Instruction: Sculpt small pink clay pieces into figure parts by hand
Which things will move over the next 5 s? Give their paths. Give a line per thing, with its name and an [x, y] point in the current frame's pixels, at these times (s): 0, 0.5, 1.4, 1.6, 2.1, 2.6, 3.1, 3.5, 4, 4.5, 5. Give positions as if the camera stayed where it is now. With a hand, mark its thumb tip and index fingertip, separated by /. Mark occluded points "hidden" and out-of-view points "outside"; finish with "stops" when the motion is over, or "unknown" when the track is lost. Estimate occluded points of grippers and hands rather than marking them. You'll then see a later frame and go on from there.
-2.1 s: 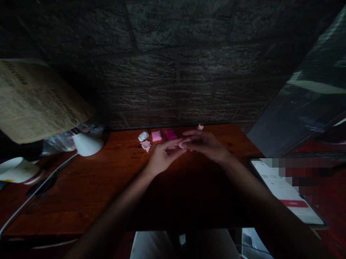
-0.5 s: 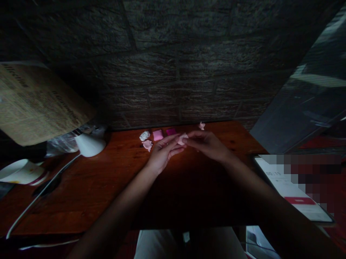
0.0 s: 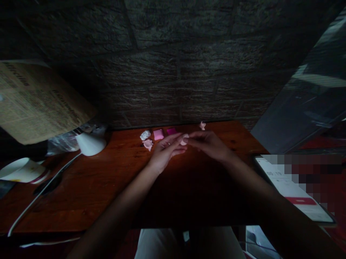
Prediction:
left hand: [183, 139]/[183, 135] [181, 138]/[181, 137] [182, 140]/[181, 134] [183, 142]/[181, 133] [188, 149]/[186, 135] [180, 140]/[181, 133] [179, 138]/[180, 136] [182, 140]/[182, 134] [184, 141]/[183, 133] [187, 145]/[185, 135] [187, 146]/[185, 136]
right hand: [183, 140]/[183, 144] [184, 144]/[183, 146] [183, 143]/[184, 145] [184, 141]/[184, 143] [183, 144]/[185, 148] [185, 138]/[179, 130] [183, 137]/[179, 133] [182, 140]/[181, 140] [182, 141]/[180, 143] [184, 139]/[182, 143] [185, 138]/[183, 143]

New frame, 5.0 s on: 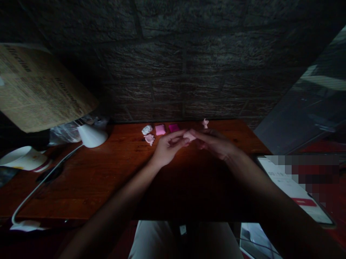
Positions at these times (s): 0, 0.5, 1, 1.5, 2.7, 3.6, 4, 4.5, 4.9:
right hand: [188, 134]/[186, 139] [184, 141]/[184, 141] [188, 133]/[188, 139] [189, 133]/[189, 138] [190, 139]/[188, 138] [191, 138]/[190, 139] [191, 139]/[190, 139] [194, 135]/[191, 133] [190, 139]/[187, 139]

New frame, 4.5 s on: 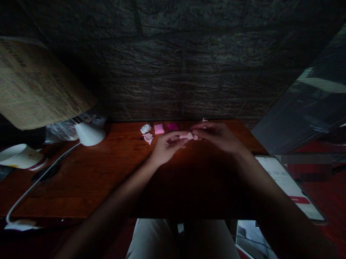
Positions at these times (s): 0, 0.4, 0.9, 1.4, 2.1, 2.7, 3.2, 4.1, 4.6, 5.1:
left hand: [188, 142]/[189, 135] [189, 142]/[188, 136] [186, 139]/[184, 132] [186, 141]/[188, 134] [186, 141]/[186, 132] [187, 141]/[187, 133] [181, 133]/[183, 127] [185, 146]/[188, 140] [185, 146]/[190, 141] [184, 144]/[188, 138]
right hand: [193, 135]/[190, 132] [189, 138]/[186, 138] [191, 130]/[189, 126] [188, 137]/[187, 130] [188, 133]/[185, 128] [188, 135]/[185, 128] [193, 127]/[190, 126] [185, 146]/[183, 142] stops

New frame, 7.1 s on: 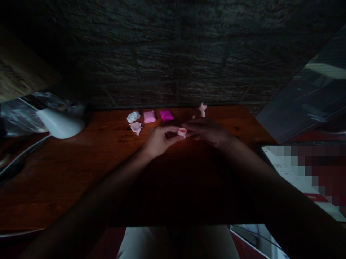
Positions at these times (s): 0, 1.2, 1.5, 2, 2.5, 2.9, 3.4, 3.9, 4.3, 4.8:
left hand: [183, 136]/[185, 131] [177, 132]/[181, 127] [181, 136]/[183, 131] [180, 136]/[181, 132] [180, 137]/[181, 134] [180, 137]/[181, 134] stops
right hand: [182, 125]/[181, 128] [180, 124]/[177, 128] [180, 128]/[176, 128] [179, 133]/[178, 133] [179, 133]/[177, 135] [179, 134]/[178, 139] [183, 126]/[182, 127] [180, 127]/[181, 134] [178, 127]/[186, 136] [178, 128]/[183, 136]

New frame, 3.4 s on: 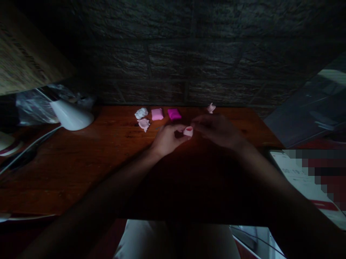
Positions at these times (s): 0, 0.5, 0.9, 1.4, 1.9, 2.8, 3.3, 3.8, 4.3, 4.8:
left hand: [189, 136]/[190, 132] [191, 137]/[194, 130] [190, 140]/[192, 132] [190, 138]/[191, 132] [191, 138]/[192, 133] [190, 141]/[188, 135] [187, 145]/[187, 139] [186, 146]/[187, 140] [185, 145]/[186, 140] [188, 143]/[186, 139]
right hand: [192, 125]/[191, 127] [189, 126]/[189, 134] [187, 126]/[194, 136] [186, 128]/[191, 135] [188, 126]/[192, 134] [185, 133]/[187, 139] [185, 139]/[183, 141] [186, 141]/[183, 143] [187, 142]/[184, 143] [185, 139]/[185, 143]

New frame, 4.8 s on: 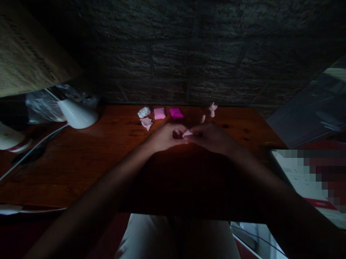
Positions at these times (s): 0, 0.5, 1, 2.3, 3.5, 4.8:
light pink clay piece: [187, 133] [189, 130] [191, 126] [192, 121] [190, 123] [191, 118]
left hand: [190, 142]/[188, 138] [191, 140]/[191, 136] [192, 137]/[191, 129] [188, 123]/[190, 118] [187, 122]/[190, 119] [192, 127]/[191, 113]
right hand: [187, 137]/[187, 142] [185, 134]/[190, 142] [186, 131]/[187, 135] [188, 125]/[186, 127] [190, 119]/[191, 128] [194, 113]/[197, 122]

